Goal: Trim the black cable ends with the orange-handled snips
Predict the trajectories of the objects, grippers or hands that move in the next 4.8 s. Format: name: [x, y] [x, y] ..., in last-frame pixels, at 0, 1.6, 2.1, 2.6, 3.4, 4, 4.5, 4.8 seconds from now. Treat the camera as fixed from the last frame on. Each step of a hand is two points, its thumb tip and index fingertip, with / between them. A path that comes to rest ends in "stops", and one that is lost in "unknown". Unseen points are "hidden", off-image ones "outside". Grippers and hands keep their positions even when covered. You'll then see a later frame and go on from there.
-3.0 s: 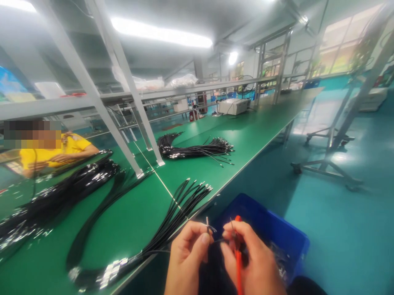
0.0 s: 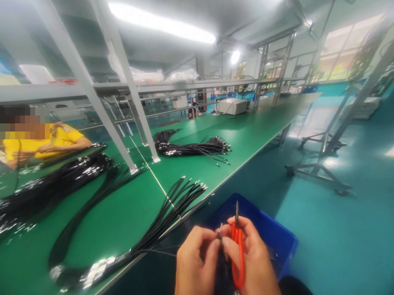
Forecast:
orange-handled snips: [238, 241] hidden [243, 269] [250, 262] [249, 240] [245, 245] [252, 255] [249, 257]
black cable: [219, 238] [213, 238] [213, 238] [219, 240] [229, 238] [227, 237] [216, 232] [216, 235]
left hand: [216, 237]/[220, 243] [213, 244]/[215, 250] [213, 244]/[213, 252] [217, 245]/[218, 253] [224, 243]/[226, 255] [224, 240]/[228, 255] [217, 234]/[213, 245] [216, 238]/[213, 246]

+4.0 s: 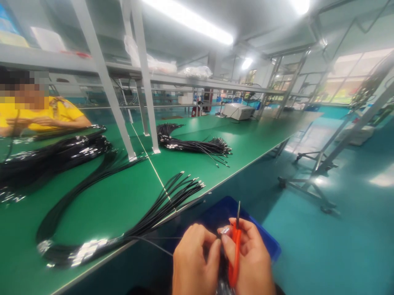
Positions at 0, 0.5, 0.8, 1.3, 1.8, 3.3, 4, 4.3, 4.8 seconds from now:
orange-handled snips: [236, 244] [243, 254] [240, 256] [236, 259] [274, 252] [254, 241] [183, 209] [182, 214] [243, 224]
black cable: [219, 235] [210, 229] [210, 231] [212, 233] [186, 240] hidden hidden hidden hidden
black cable: hidden hidden hidden hidden hidden hidden [173, 211] [175, 210] [214, 228]
left hand: [216, 237]/[218, 252] [211, 231]/[205, 240] [211, 234]/[205, 242] [212, 239]/[206, 246] [216, 288]/[220, 291] [182, 223]/[180, 218] [170, 223]/[174, 222] [167, 224]/[171, 227] [190, 229]/[197, 232]
right hand: [220, 228]/[231, 222] [237, 262]/[224, 246] unknown

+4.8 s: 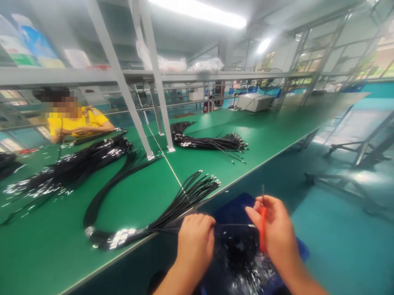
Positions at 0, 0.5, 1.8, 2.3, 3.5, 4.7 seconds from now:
orange-handled snips: [263, 223] [266, 256] [248, 245] [249, 246] [244, 237] hidden
black cable: [231, 225] [234, 237] [225, 232] [225, 232] [216, 225] [205, 218]
left hand: [207, 224]/[214, 227] [228, 237]/[231, 242] [227, 224]/[224, 231] [227, 227]/[225, 237] [217, 227]/[215, 232] [206, 219]/[205, 223]
right hand: [245, 204]/[256, 199] [245, 231]/[253, 225] [231, 229]/[233, 224] [231, 228]/[228, 224] [226, 215]/[232, 211] unknown

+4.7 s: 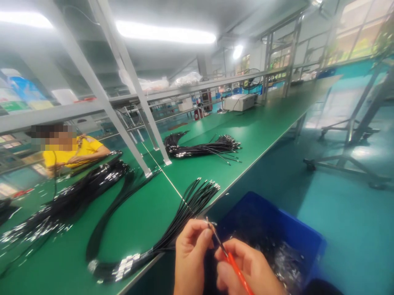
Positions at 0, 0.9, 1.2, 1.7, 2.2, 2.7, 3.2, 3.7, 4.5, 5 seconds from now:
orange-handled snips: hidden [239, 253] [236, 259] [240, 255] [240, 231] [241, 236] [251, 253] [240, 253] [243, 259] [271, 240]
black cable: [209, 226] [215, 224] [217, 227] [221, 227] [225, 228] [224, 229] [215, 230] [213, 232] [214, 233] [235, 236]
left hand: [210, 228]/[211, 231] [215, 227]/[217, 230] [215, 228]/[218, 230] [218, 229]/[223, 231] [223, 230]/[228, 237] [222, 231]/[227, 237] [216, 230]/[215, 241] [213, 233]/[214, 242] [214, 232]/[215, 241] [225, 238]/[230, 242]

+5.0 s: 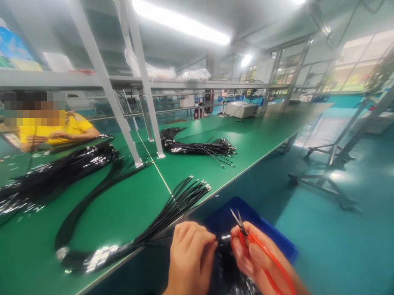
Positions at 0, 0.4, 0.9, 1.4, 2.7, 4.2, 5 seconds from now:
orange-handled snips: [254, 246] [273, 238] [269, 235] [258, 248] [240, 249] [238, 241] [224, 245]
black cable: [219, 238] [184, 254] hidden hidden hidden hidden hidden
black cable: hidden hidden [178, 233] [228, 236] [220, 235] [213, 232] [212, 231]
left hand: [208, 239]/[213, 244] [233, 282]/[230, 284] [209, 228]/[205, 218] [224, 236]/[225, 246] [221, 231]/[217, 238] [211, 234]/[211, 242] [211, 234]/[212, 241]
right hand: [248, 239]/[237, 227] [255, 223]/[252, 216] [247, 217]/[250, 210] [240, 232]/[247, 222] [221, 231]/[226, 228] [219, 219]/[224, 214] [216, 232]/[215, 232]

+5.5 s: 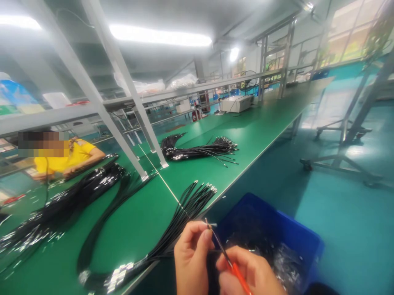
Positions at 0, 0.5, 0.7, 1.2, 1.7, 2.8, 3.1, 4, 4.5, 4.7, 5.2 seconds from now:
orange-handled snips: [235, 256] [234, 263] [231, 261] [235, 258] [241, 264] [255, 257] [251, 235] [251, 242] [246, 240] [244, 240] [253, 244]
black cable: [209, 225] [216, 231] [217, 231] [219, 229] [220, 231] [226, 229] [233, 235] [232, 237] [228, 235] [226, 234] [228, 231]
left hand: [210, 228]/[209, 231] [217, 232]/[215, 235] [217, 232]/[217, 235] [218, 232]/[220, 237] [218, 233]/[222, 235] [224, 232]/[228, 234] [228, 236]/[234, 241] [232, 239]/[232, 250] [230, 238]/[231, 252] [227, 239]/[227, 255] [229, 236]/[229, 250]

